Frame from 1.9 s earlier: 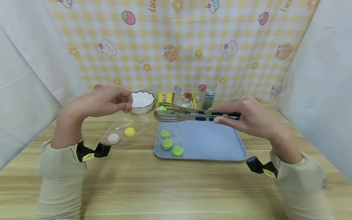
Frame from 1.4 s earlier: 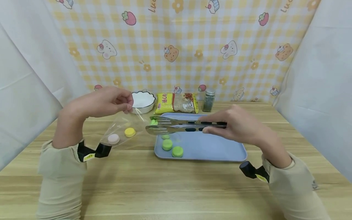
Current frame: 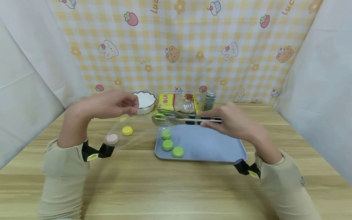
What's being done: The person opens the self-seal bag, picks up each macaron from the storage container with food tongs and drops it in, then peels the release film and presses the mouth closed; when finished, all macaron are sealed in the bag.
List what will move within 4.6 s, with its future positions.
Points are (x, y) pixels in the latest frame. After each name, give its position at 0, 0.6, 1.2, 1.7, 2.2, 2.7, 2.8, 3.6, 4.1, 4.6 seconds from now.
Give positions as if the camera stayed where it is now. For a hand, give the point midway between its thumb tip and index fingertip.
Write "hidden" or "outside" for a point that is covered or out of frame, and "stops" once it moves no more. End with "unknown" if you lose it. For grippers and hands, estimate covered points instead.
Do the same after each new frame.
metal food tongs: (186, 119) (182, 128) (185, 130) (193, 133) (195, 134) (201, 125) (201, 124) (197, 131) (195, 130) (191, 129)
green macaron: (159, 117) (158, 127) (157, 130) (165, 132) (167, 134) (176, 123) (176, 123) (171, 132) (172, 130) (167, 129)
right hand: (197, 122) (194, 130) (201, 132) (207, 134) (209, 135) (215, 126) (216, 126) (212, 131) (209, 131) (207, 130)

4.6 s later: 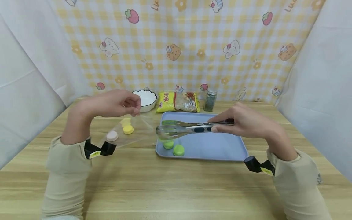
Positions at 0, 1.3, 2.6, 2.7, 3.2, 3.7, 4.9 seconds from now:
metal food tongs: (193, 128) (163, 138) (195, 132) (213, 132) (236, 132) (215, 141) (203, 141)
green macaron: (168, 128) (139, 140) (121, 141) stops
green macaron: (179, 150) (179, 150) (179, 150) (179, 150) (179, 150) (179, 150) (181, 142)
left hand: (134, 114) (133, 114) (126, 108) (127, 108) (129, 109) (131, 110) (131, 105)
right hand: (209, 128) (174, 140) (208, 133) (228, 132) (251, 133) (227, 141) (215, 143)

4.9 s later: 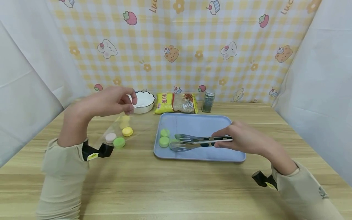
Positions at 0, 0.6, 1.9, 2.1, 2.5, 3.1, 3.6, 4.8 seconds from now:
metal food tongs: (201, 141) (200, 141) (200, 141) (199, 141) (199, 142) (208, 131) (204, 125) (191, 114)
clear self-seal bag: (136, 129) (137, 129) (139, 131) (139, 131) (141, 135) (140, 133) (139, 133) (137, 129)
green macaron: (179, 142) (178, 142) (178, 142) (177, 142) (176, 142) (179, 131) (173, 122) hidden
left hand: (129, 106) (134, 110) (136, 115) (137, 117) (147, 124) (141, 119) (138, 118) (133, 113)
right hand: (212, 143) (212, 144) (211, 143) (211, 142) (209, 143) (221, 134) (219, 128) (207, 119)

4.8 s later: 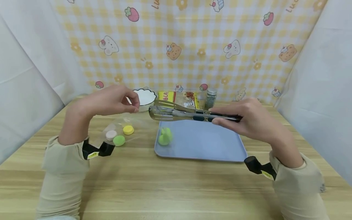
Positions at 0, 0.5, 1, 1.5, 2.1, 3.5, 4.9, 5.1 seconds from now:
metal food tongs: (193, 114) (197, 122) (207, 114) (211, 116) (219, 104) (166, 124) (202, 119) (204, 124)
clear self-seal bag: (137, 127) (136, 127) (137, 127) (136, 126) (136, 126) (129, 124) stops
green macaron: hidden (189, 130) (189, 130) (200, 114) (193, 100) (125, 134) stops
left hand: (134, 112) (134, 111) (134, 110) (132, 109) (129, 109) (126, 106) (125, 103) (124, 103)
right hand: (209, 119) (212, 123) (217, 118) (219, 119) (236, 109) (178, 126) (212, 123) (213, 126)

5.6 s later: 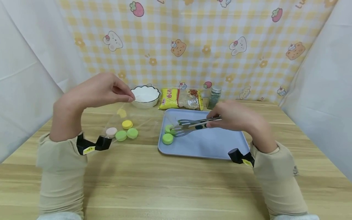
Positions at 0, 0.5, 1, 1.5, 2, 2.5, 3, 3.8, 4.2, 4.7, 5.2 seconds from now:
metal food tongs: (195, 125) (188, 123) (191, 122) (194, 122) (189, 125) (189, 125) (188, 130) (185, 129) stops
clear self-seal bag: (135, 120) (134, 120) (134, 121) (139, 124) (140, 123) (140, 123) (140, 123) (141, 124) stops
left hand: (129, 101) (129, 101) (131, 102) (140, 110) (138, 108) (139, 108) (138, 108) (142, 112) (143, 112) (144, 113) (146, 114)
right hand: (206, 126) (198, 125) (202, 122) (205, 123) (199, 124) (200, 125) (199, 131) (194, 131) stops

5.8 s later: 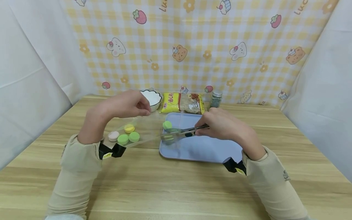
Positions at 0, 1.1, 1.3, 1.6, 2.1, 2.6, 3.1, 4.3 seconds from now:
metal food tongs: (186, 132) (192, 117) (190, 117) (187, 116) (181, 118) (178, 119) (177, 113) (169, 129)
clear self-seal bag: (144, 127) (140, 125) stops
green macaron: (169, 136) (167, 117) (165, 117) (161, 116) (156, 117) (152, 119) (150, 111) (147, 128)
left hand: (146, 115) (136, 110) (137, 111) (136, 111) (135, 110) (135, 110) (135, 109) (137, 111)
right hand: (194, 136) (205, 119) (203, 119) (199, 119) (194, 120) (190, 121) (190, 117) (177, 132)

